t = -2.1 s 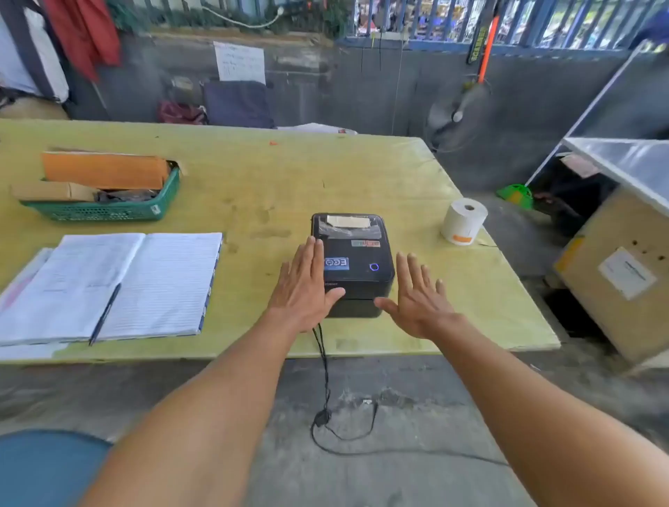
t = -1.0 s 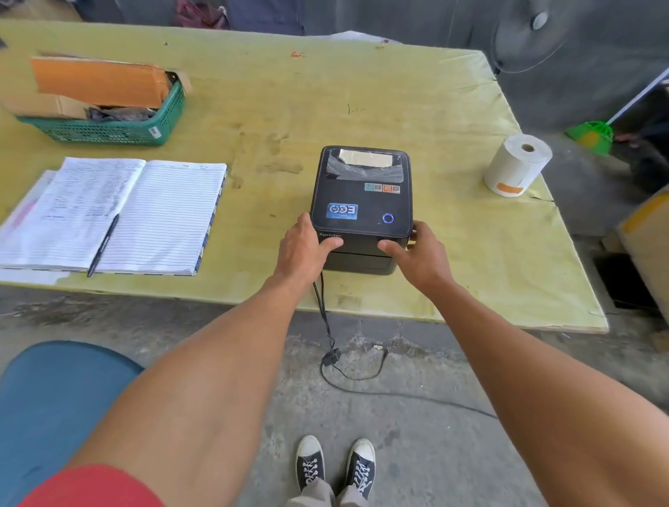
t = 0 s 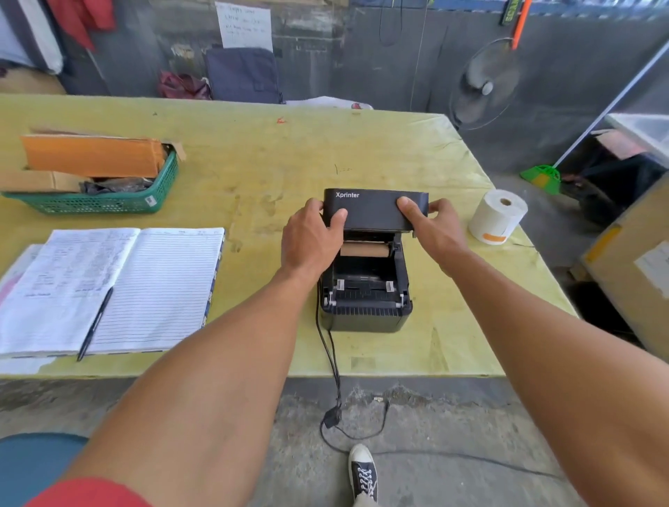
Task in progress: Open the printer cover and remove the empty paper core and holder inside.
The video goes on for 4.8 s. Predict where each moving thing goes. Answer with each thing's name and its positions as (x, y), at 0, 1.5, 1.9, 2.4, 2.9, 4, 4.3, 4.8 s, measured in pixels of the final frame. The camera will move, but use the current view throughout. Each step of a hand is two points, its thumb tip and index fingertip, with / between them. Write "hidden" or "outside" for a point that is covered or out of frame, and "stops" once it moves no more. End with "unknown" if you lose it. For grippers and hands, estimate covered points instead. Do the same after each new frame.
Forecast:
black printer cover: (374, 210) (369, 170) stops
brown cardboard core: (365, 250) (365, 250) (364, 247) (373, 216) (434, 246) (477, 292) (474, 294) (482, 286)
black ribbed spindle: hidden (364, 233) (364, 243) hidden hidden (509, 290) (507, 294) (514, 287)
flat black holder end plate: hidden (396, 237) (393, 242) (403, 210) (471, 251) (549, 295) (550, 298) (585, 308)
flat black holder end plate: hidden (335, 235) (336, 241) (343, 204) (399, 225) (447, 289) (444, 292) (451, 285)
left hand: (341, 206)/(322, 209) (327, 241)/(329, 215) (342, 244)/(336, 230) (352, 198)/(349, 211) (428, 241)/(408, 231) (469, 288)/(457, 285) (464, 289)/(455, 287) (470, 282)/(464, 278)
right hand: (401, 196)/(419, 210) (406, 246)/(414, 222) (387, 252)/(387, 231) (398, 207)/(399, 204) (463, 237)/(454, 247) (522, 315)/(535, 310) (518, 313)/(537, 308) (511, 283)/(508, 293)

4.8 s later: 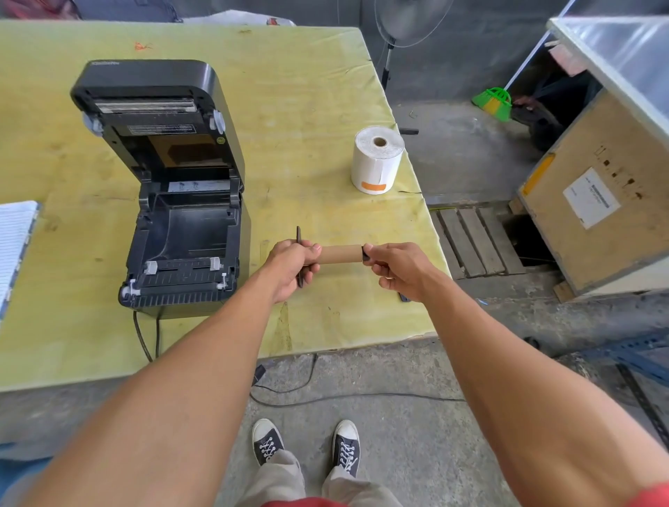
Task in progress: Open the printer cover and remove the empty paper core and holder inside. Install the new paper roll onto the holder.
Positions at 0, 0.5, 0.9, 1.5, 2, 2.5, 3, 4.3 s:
brown cardboard core: (334, 254) (317, 256) (316, 259) (327, 247) (365, 252) (342, 280) stops
black ribbed spindle: (365, 254) (391, 280) (377, 280) (380, 289) stops
flat black holder end plate: (299, 256) (282, 260) (281, 263) (292, 255) (293, 265) (307, 284) stops
left hand: (320, 251)/(314, 246) (297, 256)/(298, 250) (297, 258)/(297, 254) (307, 248)/(307, 244) (298, 259)/(301, 258) (315, 280)/(303, 278) (314, 280)/(293, 284) (315, 190)/(310, 182)
right hand: (364, 249)/(364, 259) (386, 240)/(380, 246) (370, 241)/(367, 247) (342, 230)/(346, 247) (354, 240)/(365, 236) (327, 272)/(345, 261) (327, 273)/(343, 255) (387, 187)/(396, 166)

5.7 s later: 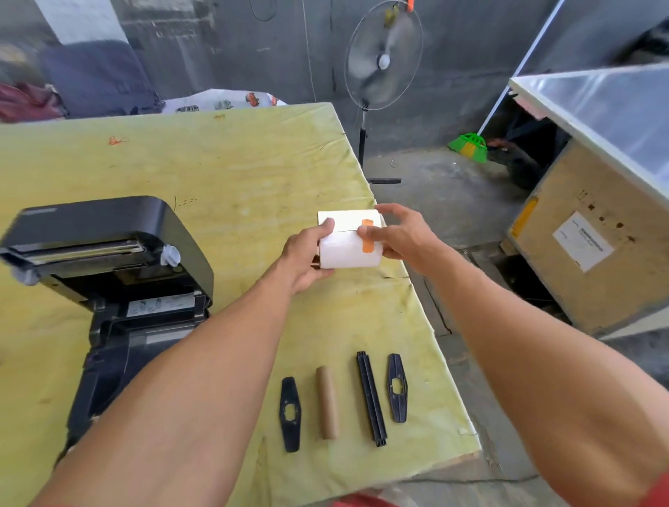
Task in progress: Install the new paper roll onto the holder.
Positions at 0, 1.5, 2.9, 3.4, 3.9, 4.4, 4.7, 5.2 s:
white paper roll: (350, 239) (320, 265) (311, 255) (295, 256) (262, 303) (287, 342) (280, 350) (278, 358)
small orange tape strip: (367, 236) (343, 241) (358, 303) stops
left hand: (336, 224)/(336, 234) (289, 240)/(296, 261) (287, 237)/(289, 251) (264, 233)/(270, 249) (214, 278)/(236, 294) (256, 332)/(266, 334) (246, 341)/(252, 343) (237, 347)/(249, 339)
right hand: (357, 231)/(372, 210) (365, 217)/(353, 220) (356, 308)/(367, 281) (332, 255)/(335, 253) (272, 305)/(288, 302) (317, 319)/(320, 352) (376, 376)/(380, 384) (372, 394)/(369, 371)

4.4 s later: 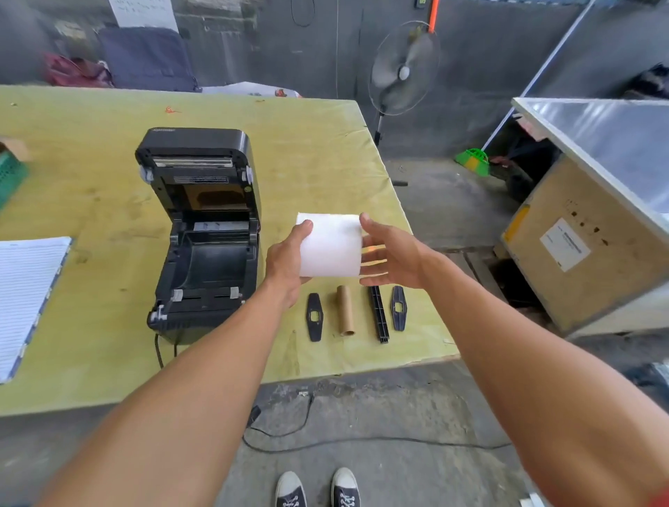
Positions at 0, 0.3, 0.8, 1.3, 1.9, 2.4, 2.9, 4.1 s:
black ribbed spindle: (377, 313) (377, 313) (377, 308) (402, 209) (400, 184) (387, 180) (353, 182) (372, 209)
white paper roll: (329, 245) (322, 254) (321, 257) (323, 221) (330, 191) (319, 188) (307, 185) (341, 208)
left hand: (314, 226)/(316, 235) (303, 236)/(304, 243) (298, 236)/(303, 239) (302, 200)/(301, 214) (305, 166)/(309, 188) (295, 163)/(298, 185) (284, 159)/(288, 181) (325, 185)/(323, 203)
right hand: (358, 219)/(353, 252) (388, 287)/(389, 294) (381, 308)/(380, 292) (398, 202)/(430, 201) (387, 180)/(433, 176) (374, 174)/(419, 171) (362, 176)/(370, 179) (404, 286)/(405, 285)

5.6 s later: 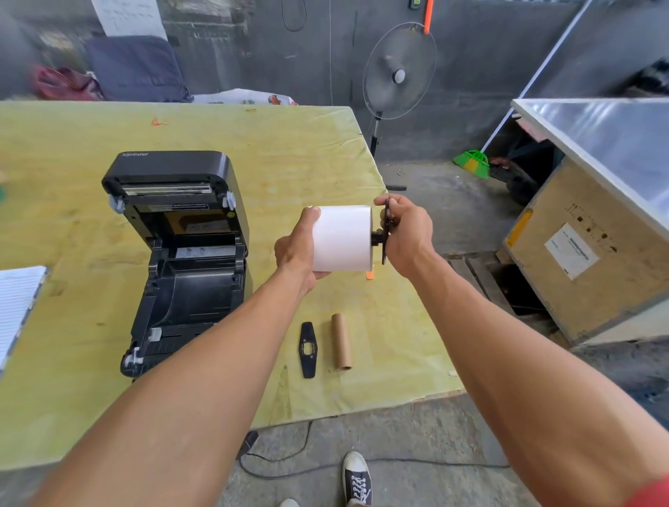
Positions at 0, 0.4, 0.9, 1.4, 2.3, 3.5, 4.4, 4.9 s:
black ribbed spindle: (377, 237) (377, 231) (364, 227) (342, 236) (305, 252) (306, 247) (289, 225) hidden
flat black holder end plate: (386, 232) (376, 231) (358, 228) (366, 215) (372, 223) (374, 213) (363, 199) (344, 204)
flat black holder end plate: (307, 349) (307, 349) (307, 349) (307, 349) (308, 348) (298, 239) (286, 225) (269, 231)
white paper roll: (342, 238) (341, 231) (327, 229) (333, 237) (342, 246) (342, 239) (330, 222) (312, 226)
left hand: (322, 212)/(318, 230) (321, 205)/(316, 223) (308, 203)/(304, 222) (314, 211)/(312, 233) (308, 346)/(294, 346) (296, 242)/(300, 230) (280, 223)/(286, 211) (268, 215)/(284, 228)
right hand: (390, 210)/(378, 207) (379, 208)/(379, 204) (365, 239)/(359, 232) (345, 210)/(357, 234) (352, 227)/(363, 245) (354, 218)/(366, 237) (342, 199)/(356, 219) (325, 201)/(342, 221)

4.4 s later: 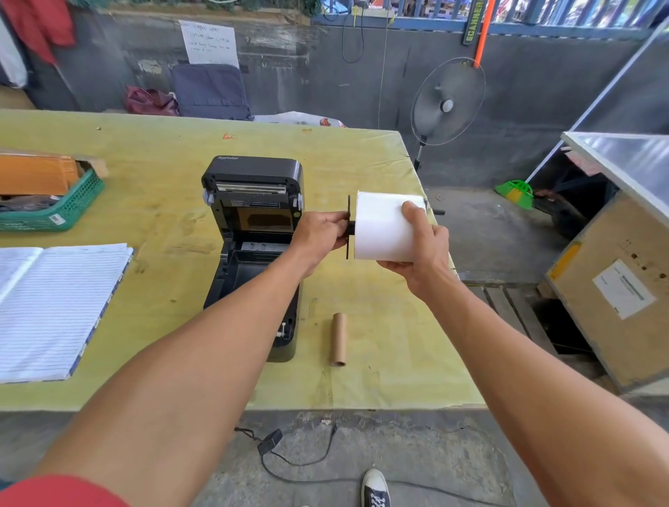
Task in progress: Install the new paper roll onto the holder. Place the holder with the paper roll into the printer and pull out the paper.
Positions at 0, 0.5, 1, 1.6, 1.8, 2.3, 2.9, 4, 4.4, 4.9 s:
flat black holder end plate: (425, 206) (413, 206) (386, 206) (341, 218) (323, 224) (260, 241) (279, 253) (284, 255) (285, 261) hidden
flat black holder end plate: (348, 227) (335, 230) (309, 211) (262, 227) (244, 234) (166, 247) (192, 246) (205, 246) (208, 253) hidden
white paper roll: (388, 227) (374, 228) (349, 224) (306, 238) (289, 244) (228, 256) (249, 263) (255, 266) stops
left hand: (342, 225)/(347, 216) (338, 215)/(349, 228) (330, 208)/(328, 235) (282, 227)/(291, 239) (264, 236)/(275, 242) (208, 258)/(214, 258) (230, 267)/(233, 258) (236, 266)/(233, 260) (238, 270)/(232, 263) (241, 282)/(237, 216)
right hand: (403, 206)/(411, 227) (390, 205)/(399, 227) (378, 211)/(379, 229) (319, 230)/(343, 232) (304, 240)/(326, 243) (236, 254)/(266, 244) (256, 266)/(276, 256) (261, 266)/(280, 259) (264, 271)/(288, 267) (260, 279)/(281, 229)

